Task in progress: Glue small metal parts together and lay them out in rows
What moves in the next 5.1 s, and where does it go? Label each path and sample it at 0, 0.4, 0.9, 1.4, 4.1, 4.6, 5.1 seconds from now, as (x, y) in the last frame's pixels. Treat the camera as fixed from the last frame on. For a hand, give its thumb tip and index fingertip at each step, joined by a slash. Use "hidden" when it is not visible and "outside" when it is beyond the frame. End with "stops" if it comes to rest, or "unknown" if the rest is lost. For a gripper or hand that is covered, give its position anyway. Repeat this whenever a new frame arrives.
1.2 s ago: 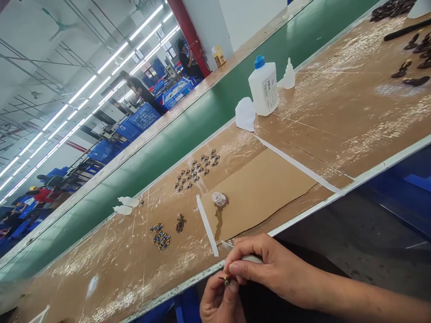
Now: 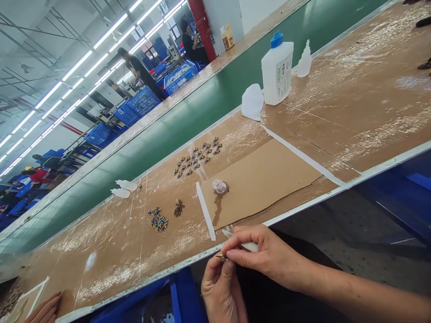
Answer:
white-handled metal tweezers: (246, 244) (247, 246) (250, 247) (246, 242) (264, 151) (258, 154) hidden
small gold and blue metal part: (222, 258) (223, 260) (224, 258) (219, 252) (185, 177) (185, 177) (179, 176)
left hand: (227, 257)/(219, 256) (226, 255)/(216, 257) (225, 257)/(214, 261) (225, 251)/(215, 252) (185, 175)/(181, 176) (186, 176)/(186, 174) (156, 223)/(156, 225)
right hand: (228, 253)/(222, 257) (229, 257)/(222, 261) (230, 259)/(223, 260) (237, 258)/(236, 265) (257, 152)/(255, 156) (257, 150)/(255, 155) unknown

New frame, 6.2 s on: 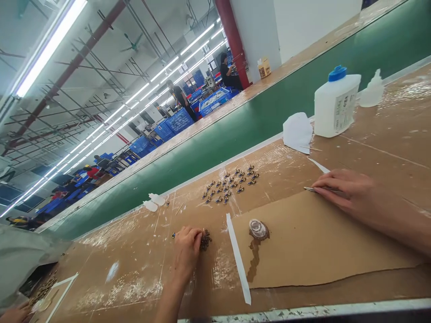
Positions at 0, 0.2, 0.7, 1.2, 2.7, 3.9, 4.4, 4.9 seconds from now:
small gold and blue metal part: hidden hidden hidden hidden (174, 233) (245, 225) (254, 220) (255, 221)
tiny brown cap piece: hidden (214, 248) (221, 260) (219, 261) stops
left hand: (202, 233)/(205, 237) (213, 249)/(215, 254) (218, 263)/(221, 264) (218, 264)/(220, 264) (179, 233)/(176, 237) (245, 228)/(242, 228) (252, 221)/(251, 221) (252, 222)/(253, 221)

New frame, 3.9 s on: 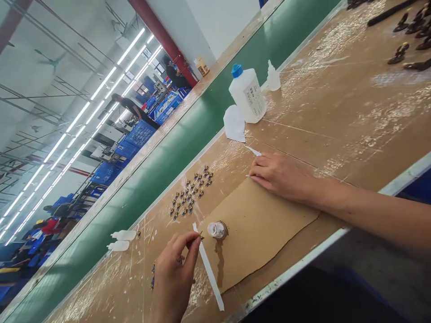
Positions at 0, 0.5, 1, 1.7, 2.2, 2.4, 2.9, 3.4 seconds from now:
small gold and blue metal part: (201, 236) (209, 227) (210, 227) (180, 265) (190, 284) stops
left hand: (199, 241)/(200, 240) (206, 229)/(208, 228) (207, 230)/(209, 228) (181, 269)/(174, 267) (185, 285)/(184, 288) (185, 285)/(187, 286) (188, 283)/(189, 285) (189, 283)/(189, 285)

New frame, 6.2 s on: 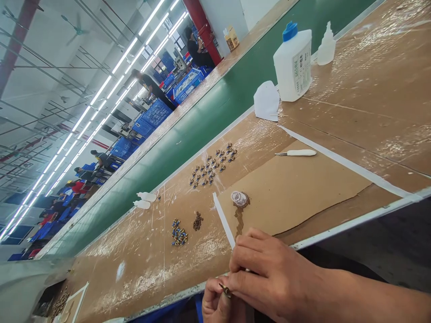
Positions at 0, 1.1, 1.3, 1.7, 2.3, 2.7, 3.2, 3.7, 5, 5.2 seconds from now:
small gold and blue metal part: (227, 292) (188, 194) stops
right hand: (239, 284)/(238, 290) (282, 157)/(276, 159) (283, 159)/(276, 160) unknown

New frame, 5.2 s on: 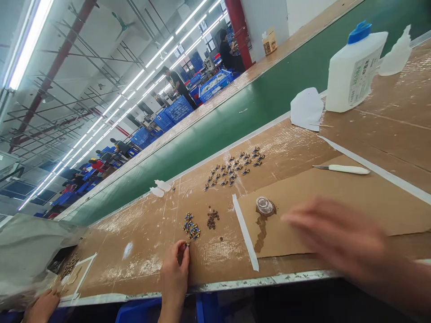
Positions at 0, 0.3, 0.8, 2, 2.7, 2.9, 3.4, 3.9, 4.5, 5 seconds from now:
small gold and blue metal part: (187, 244) (190, 249) (192, 254) (220, 241) (258, 199) (259, 199) (259, 197) (237, 211) (219, 239) (215, 241)
left hand: (188, 248)/(186, 243) (190, 252)/(190, 247) (191, 259)/(191, 253) (219, 243)/(215, 242) (261, 198)/(251, 202) (264, 197)/(253, 201) (265, 197)/(253, 203) (243, 211)/(231, 214) (217, 238)/(213, 243) (211, 240)/(207, 244)
right hand: (297, 228)/(283, 227) (229, 271)/(225, 268) (231, 252)/(228, 250) (320, 242)/(309, 244) (346, 190)/(338, 197) (349, 190)/(339, 197) (346, 190)/(339, 198) (348, 192)/(343, 197) (329, 205)/(326, 207) (319, 226)/(314, 227)

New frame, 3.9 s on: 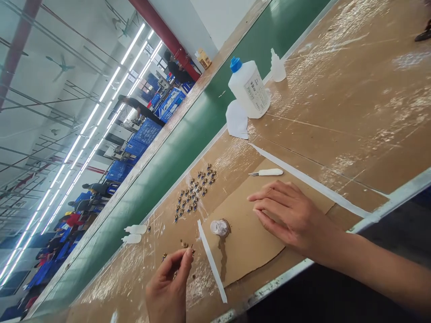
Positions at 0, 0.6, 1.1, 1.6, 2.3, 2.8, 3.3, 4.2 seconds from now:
small gold and blue metal part: (192, 249) (191, 280) (190, 282) (188, 285) (189, 285) (190, 280) stops
left hand: (193, 251)/(189, 253) (187, 281)/(188, 285) (184, 285)/(184, 287) (183, 289)/(186, 292) (185, 285)/(189, 289) (186, 279)/(188, 284) (187, 276)/(188, 283) (190, 276)/(190, 283)
right hand: (260, 208)/(258, 214) (252, 223)/(250, 227) (248, 248)/(242, 252) (203, 308)/(201, 293) (208, 307)/(207, 309) (261, 237)/(262, 238) (268, 224)/(265, 226) (268, 228)/(265, 228)

